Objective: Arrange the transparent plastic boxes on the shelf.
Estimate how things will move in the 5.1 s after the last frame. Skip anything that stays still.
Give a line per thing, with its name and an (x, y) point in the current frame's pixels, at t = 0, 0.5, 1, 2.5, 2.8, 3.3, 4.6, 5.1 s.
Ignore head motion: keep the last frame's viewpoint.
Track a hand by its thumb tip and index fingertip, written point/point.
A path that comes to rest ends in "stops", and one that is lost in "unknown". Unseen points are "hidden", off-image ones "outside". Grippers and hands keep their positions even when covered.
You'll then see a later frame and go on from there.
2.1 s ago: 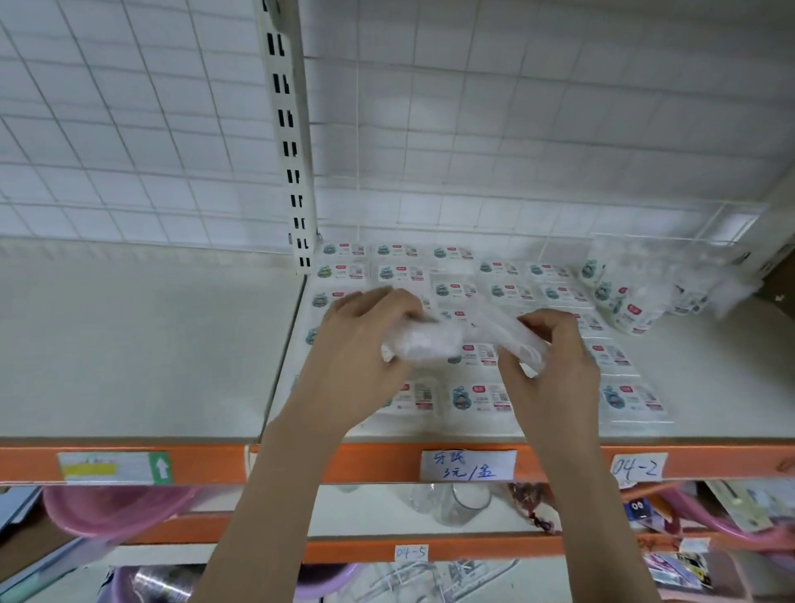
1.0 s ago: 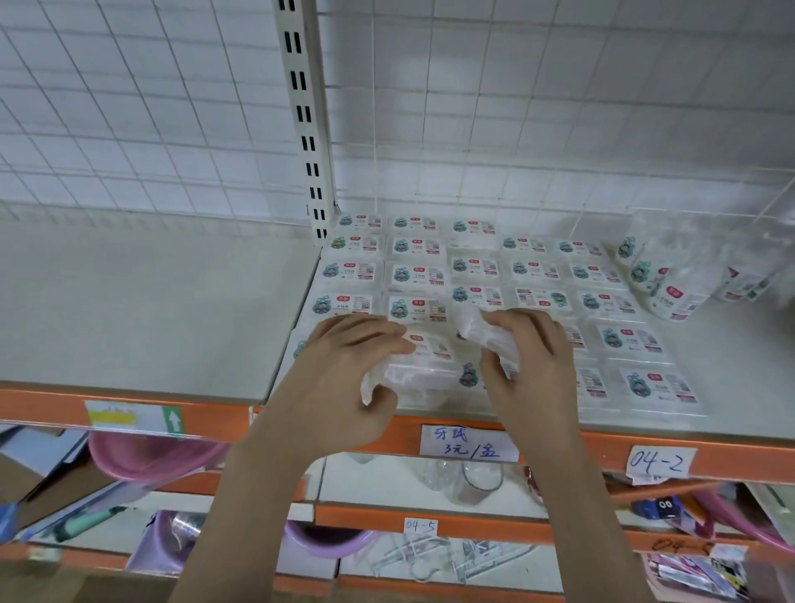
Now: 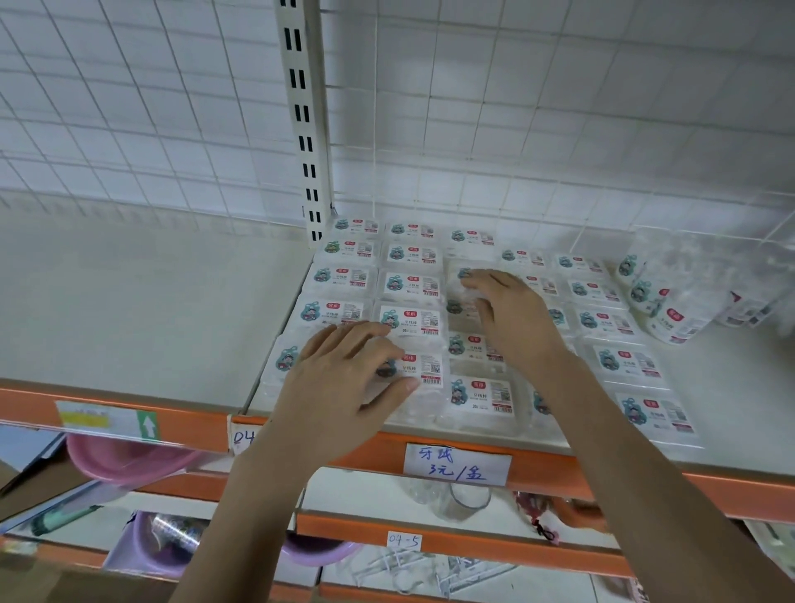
clear plastic floss box: (410, 370) (390, 370) stops
left hand: (412, 374)/(395, 359) (411, 377)/(395, 343) (168, 369)/(187, 340) outside outside outside outside outside
right hand: (482, 300)/(465, 279) (474, 283)/(456, 262) (255, 307)/(262, 278) outside outside outside outside (0, 372)/outside

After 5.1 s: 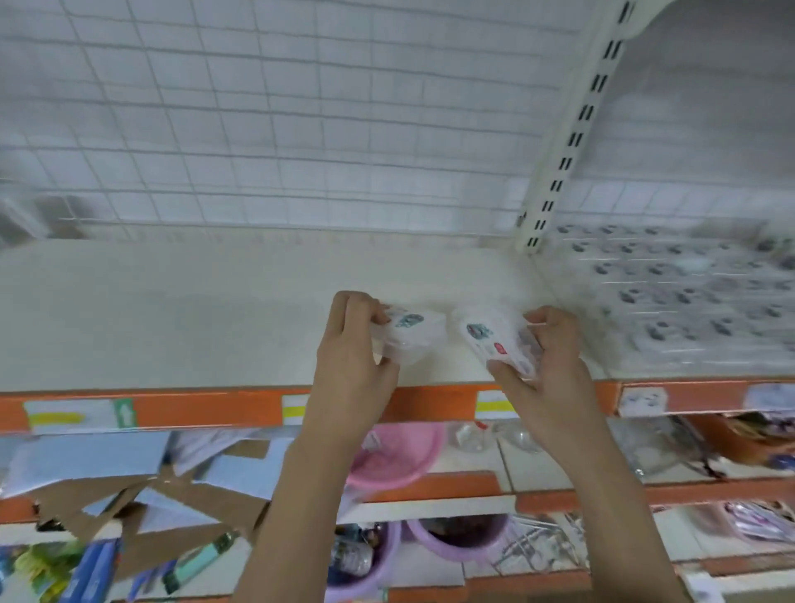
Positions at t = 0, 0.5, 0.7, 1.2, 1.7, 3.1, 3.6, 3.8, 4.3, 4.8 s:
clear plastic floss box: (410, 328) (640, 311) (648, 296) (777, 268) (761, 285) (727, 273) (733, 272) (735, 272) hidden hidden
clear plastic floss box: (497, 339) (745, 325) (772, 306) outside outside (730, 232) (732, 232) (735, 231) outside hidden
left hand: (383, 348)/(380, 321) (612, 327)/(626, 286) (638, 307)/(635, 286) (765, 283)/(757, 261) (757, 296)/(758, 262) (722, 281)/(717, 264) (741, 286)/(720, 263) (746, 285)/(721, 263) (678, 289)/(648, 266) (167, 595)/(151, 573)
right hand: (492, 364)/(517, 318) (723, 337)/(721, 296) (732, 327)/(752, 282) outside outside/(790, 263) (711, 248)/(687, 228) (721, 250)/(692, 234) (722, 248)/(695, 235) (704, 260)/(685, 237) (326, 449)/(306, 409)

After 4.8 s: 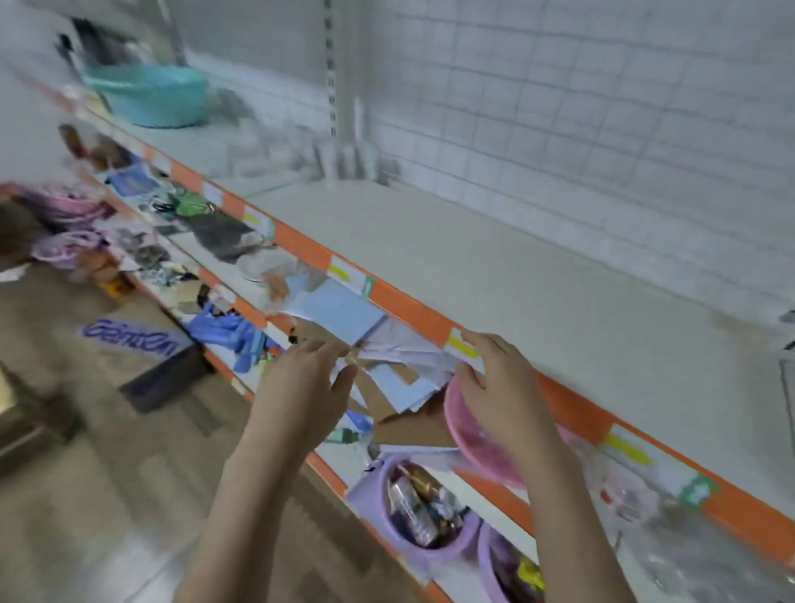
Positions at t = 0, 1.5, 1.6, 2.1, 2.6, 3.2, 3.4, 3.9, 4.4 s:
clear plastic floss box: hidden (280, 127) (280, 127) (299, 139) (296, 126) (419, 222) (443, 233) (500, 242) (754, 349)
clear plastic floss box: hidden (291, 124) (293, 125) (297, 137) (301, 133) (444, 227) (470, 241) (538, 252) outside
left hand: (351, 365)/(348, 354) (268, 155)/(271, 134) (271, 150)/(275, 127) (280, 135)/(306, 125) (285, 131)/(294, 120) (400, 235)/(409, 213) (421, 247)/(427, 222) (478, 252)/(484, 229) (722, 362)/(761, 322)
right hand: (461, 362)/(462, 333) (315, 153)/(329, 136) (317, 156)/(327, 140) (324, 173)/(333, 162) (332, 170)/(335, 162) (469, 281)/(467, 248) (494, 303)/(489, 259) (550, 314)/(554, 272) outside

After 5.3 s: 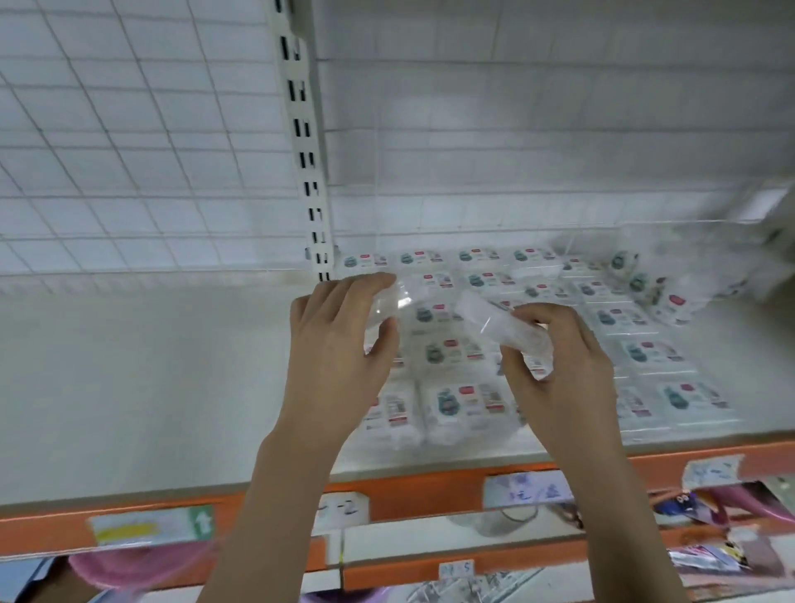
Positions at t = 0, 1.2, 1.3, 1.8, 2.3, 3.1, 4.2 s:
clear plastic floss box: (395, 301) (526, 349) stops
clear plastic floss box: (503, 326) (553, 284) (546, 277) stops
left hand: (388, 315)/(390, 275) (536, 391)/(546, 363) (536, 389)/(545, 362) (576, 350)/(546, 337) (180, 460)/(173, 447) outside outside
right hand: (507, 346)/(518, 311) (574, 301)/(550, 284) (565, 292)/(541, 276) (563, 295)/(538, 279) (319, 392)/(296, 364) outside outside

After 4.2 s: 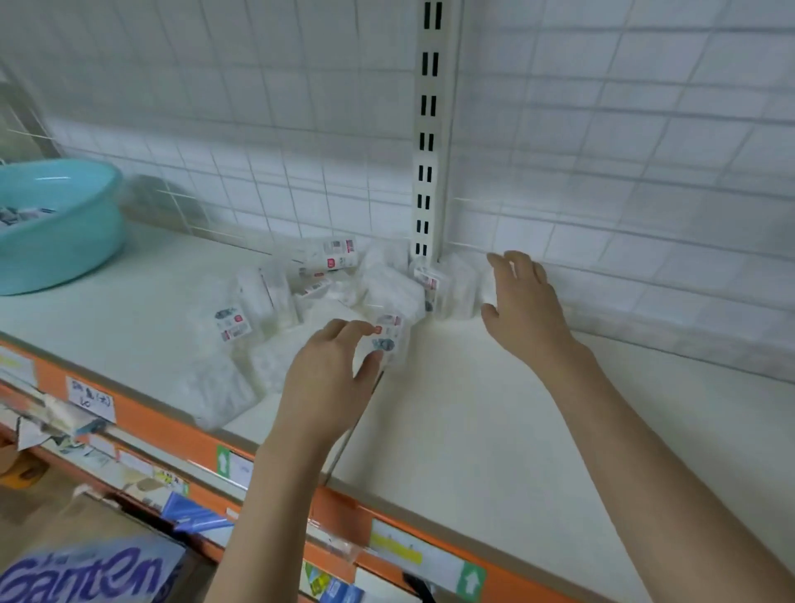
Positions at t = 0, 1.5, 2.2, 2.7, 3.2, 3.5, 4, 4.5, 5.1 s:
clear plastic floss box: (383, 338) (793, 431) outside outside hidden hidden hidden hidden hidden
clear plastic floss box: (494, 283) outside outside hidden hidden hidden hidden hidden hidden
left hand: (377, 348)/(373, 323) (754, 451)/(760, 436) outside outside unknown
right hand: (490, 300)/(494, 253) outside outside unknown

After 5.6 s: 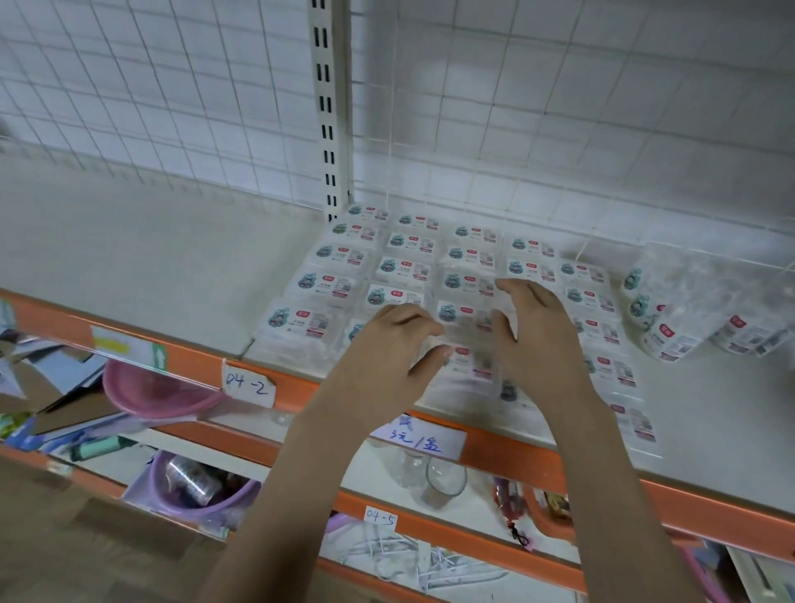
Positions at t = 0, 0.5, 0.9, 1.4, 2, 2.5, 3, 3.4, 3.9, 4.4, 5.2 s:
clear plastic floss box: hidden hidden hidden hidden outside outside outside outside outside outside (118, 256)
clear plastic floss box: hidden hidden hidden hidden outside outside outside outside outside outside (180, 268)
left hand: (451, 346)/(441, 338) outside outside outside outside outside outside outside outside outside (121, 265)/(116, 230)
right hand: (498, 313)/(498, 282) (95, 299)/(101, 275) outside outside outside outside outside outside outside outside (179, 297)/(183, 243)

